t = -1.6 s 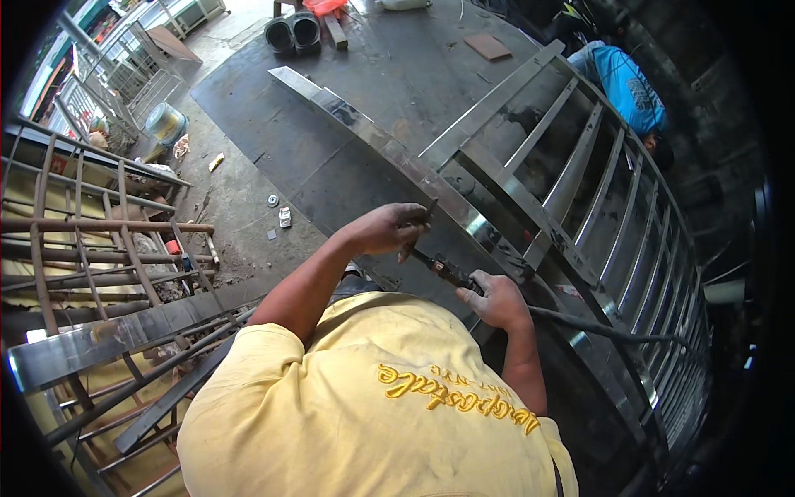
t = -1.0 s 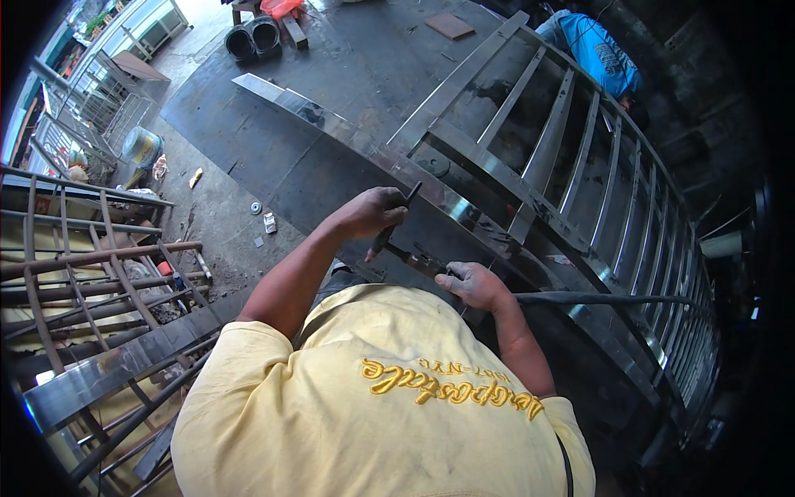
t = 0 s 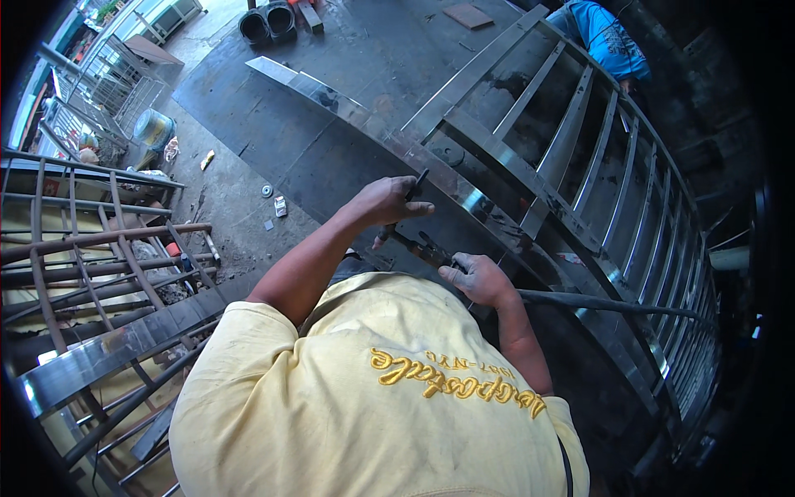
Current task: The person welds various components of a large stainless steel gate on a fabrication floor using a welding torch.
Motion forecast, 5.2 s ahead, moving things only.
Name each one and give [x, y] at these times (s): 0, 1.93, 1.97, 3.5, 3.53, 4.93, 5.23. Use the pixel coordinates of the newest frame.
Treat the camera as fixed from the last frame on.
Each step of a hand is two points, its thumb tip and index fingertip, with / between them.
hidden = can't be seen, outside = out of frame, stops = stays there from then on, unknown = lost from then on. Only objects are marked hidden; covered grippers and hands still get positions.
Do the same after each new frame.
TIG welding torch: [430, 253] [450, 231] [450, 231] [433, 241] [433, 240] [420, 218] [436, 216]
long black torch back cap: [417, 185] [367, 165] [367, 165] [414, 161] [414, 160] [404, 163] [417, 146]
thick black torch cable: [594, 302] [605, 308] [605, 307] [604, 301] [604, 300] [624, 296] [633, 315]
left hand: [425, 209]/[413, 196] [381, 170]/[377, 174] [381, 171]/[378, 174] [418, 181]/[421, 177] [418, 181]/[420, 178] [402, 191]/[406, 173] [413, 182]/[417, 169]
right hand: [443, 270]/[456, 273] [467, 242]/[468, 260] [467, 242]/[468, 260] [453, 264]/[466, 260] [453, 264]/[467, 260] [443, 251]/[453, 242] [448, 253]/[460, 248]

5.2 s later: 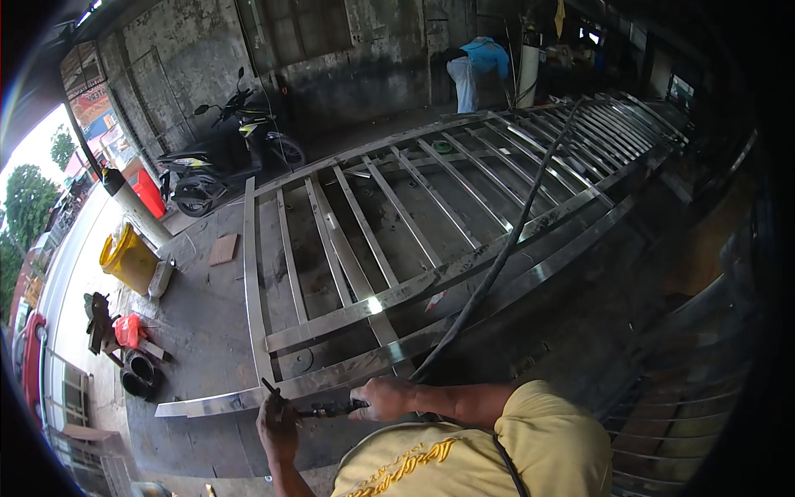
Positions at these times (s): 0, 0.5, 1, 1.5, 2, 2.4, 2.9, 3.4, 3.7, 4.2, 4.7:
TIG welding torch: [325, 409] [319, 413] [319, 406] [325, 404] [331, 407] [316, 406] [317, 399] [320, 396] [319, 403] [331, 392] [333, 390]
long black torch back cap: [271, 389] [265, 388] [260, 382] [265, 383] [271, 384] [249, 389] [255, 379] [258, 374] [259, 381] [279, 363] [280, 356]
thick black torch cable: [503, 258] [499, 255] [504, 254] [468, 312] [452, 314] [474, 286] [499, 257] [500, 261] [485, 277] [459, 307] [468, 314]
left hand: [293, 407]/[287, 399] [283, 406]/[281, 401] [279, 399]/[274, 391] [284, 399]/[278, 394] [282, 401]/[279, 393] [277, 408]/[270, 392] [273, 393]/[264, 380] [274, 394]/[266, 385] [272, 399]/[270, 387] [279, 389]/[278, 377] [273, 379]/[285, 379]
right hand: [353, 418]/[361, 403] [349, 420]/[355, 404] [349, 418]/[354, 398] [357, 417]/[357, 399] [360, 412]/[361, 396] [349, 416]/[354, 398] [347, 413]/[353, 394] [345, 409]/[352, 391] [350, 421]/[354, 401] [359, 402]/[360, 384] [364, 393]/[370, 384]

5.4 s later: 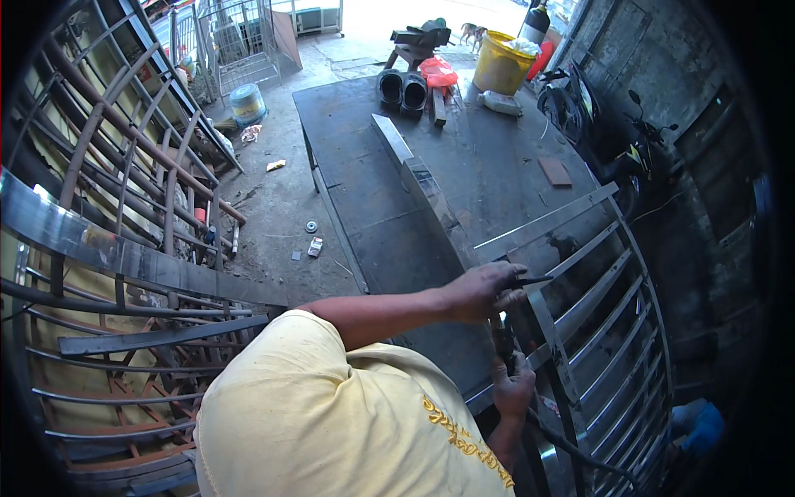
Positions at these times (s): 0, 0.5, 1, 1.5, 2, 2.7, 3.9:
TIG welding torch: [501, 335] [478, 372] [492, 316] [474, 346] [487, 324] [546, 248] [506, 259]
long black torch back cap: [530, 281] [501, 334] [529, 251] [502, 302] [522, 285] [577, 217] [504, 236]
thick black torch cable: [581, 456] [577, 451] [570, 440] [566, 449] [566, 429] hidden hidden
left hand: [525, 296]/[523, 282] [500, 352]/[467, 346] [531, 270]/[522, 255] [538, 303]/[509, 305] [461, 198]/[438, 198] [404, 190]/[427, 183] [408, 192]/[425, 184]
right hand: [496, 357]/[504, 355] [477, 387]/[486, 374] [485, 332]/[488, 342] [481, 367]/[476, 368] [482, 343]/[484, 342] [548, 246]/[552, 258] [518, 260]/[516, 250]

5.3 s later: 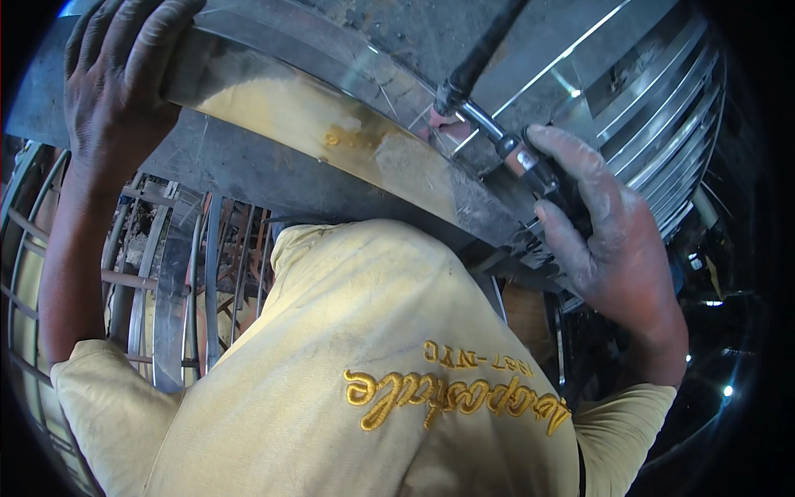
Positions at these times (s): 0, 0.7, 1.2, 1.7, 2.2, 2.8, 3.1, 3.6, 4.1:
long black torch back cap: [488, 43] [464, 75] [459, 76] [458, 75] [466, 68] [459, 72] [475, 83] [460, 40] [484, 25]
left hand: [160, 52]/outside [155, 25]/outside [161, 32]/outside [153, 27]/outside [157, 25]/outside [164, 38]/outside [163, 29]/outside [163, 44]/outside [180, 60]/[196, 8]
right hand: [550, 212]/[540, 135] [540, 211]/[525, 142] [533, 206]/[516, 140] [535, 190]/[518, 121] [538, 191]/[522, 122] [534, 194]/[513, 128] [537, 196]/[514, 115] [550, 204]/[530, 136] [561, 218]/[540, 143]

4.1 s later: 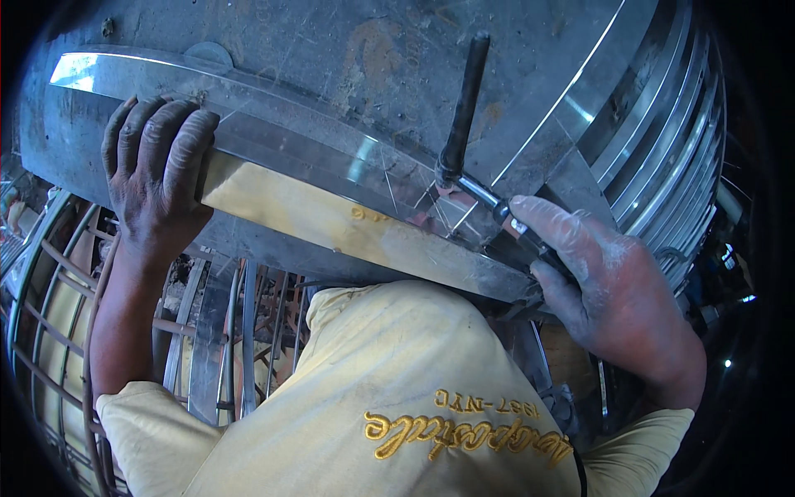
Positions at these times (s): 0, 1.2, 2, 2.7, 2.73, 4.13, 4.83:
TIG welding torch: [515, 224] [508, 232] [496, 228] [543, 210] [554, 209] [524, 441] [535, 383]
long black torch back cap: [467, 97] [460, 106] [435, 111] [541, 83] [560, 74] [533, 455] [551, 394]
thick black torch cable: hidden hidden hidden hidden hidden [577, 387] [606, 283]
left hand: [204, 151]/[209, 111] [204, 156]/[205, 109] [204, 159]/[204, 112] [200, 152]/[208, 119] [199, 153]/[208, 119] [572, 268]/[596, 252] [565, 263]/[586, 247]
right hand: [557, 275]/[528, 210] [547, 285]/[519, 220] [545, 282]/[511, 218] [571, 268]/[553, 189] [571, 264]/[560, 181] [518, 450]/[522, 442] [567, 379]/[572, 374]

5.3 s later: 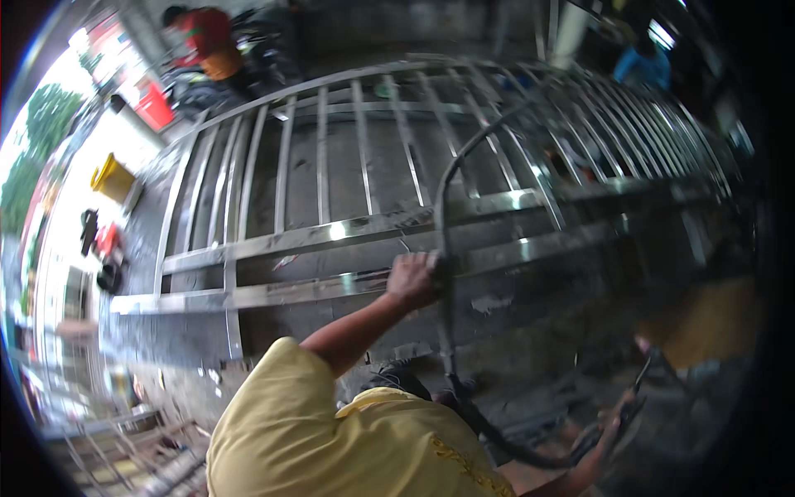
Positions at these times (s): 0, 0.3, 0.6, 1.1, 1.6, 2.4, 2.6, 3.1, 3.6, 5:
TIG welding torch: [630, 400] [653, 373] [679, 324] [696, 240] [705, 190] [747, 313] hidden hidden [750, 232] [733, 182]
long black torch back cap: [672, 375] [690, 353] [704, 294] [712, 211] [716, 169] hidden hidden hidden [757, 222] hidden
thick black torch cable: [443, 261] [479, 252] [486, 287] [584, 236] [682, 198] [733, 224] [716, 237] [718, 224] [730, 208] [708, 153]
left hand: [443, 285]/[435, 262] [477, 252]/[454, 225] [428, 227]/[413, 216] [471, 184]/[459, 178] [670, 267]/[675, 241] [673, 114]/[673, 104] [618, 108]/[609, 99] [623, 130]/[621, 129] [693, 167]/[684, 164] [675, 90]/[669, 82]
right hand: [616, 421]/[634, 402] [646, 394]/[652, 378] [680, 344]/[682, 326] [699, 254]/[699, 239] [709, 198]/[707, 189] [748, 311]/[745, 314] unknown

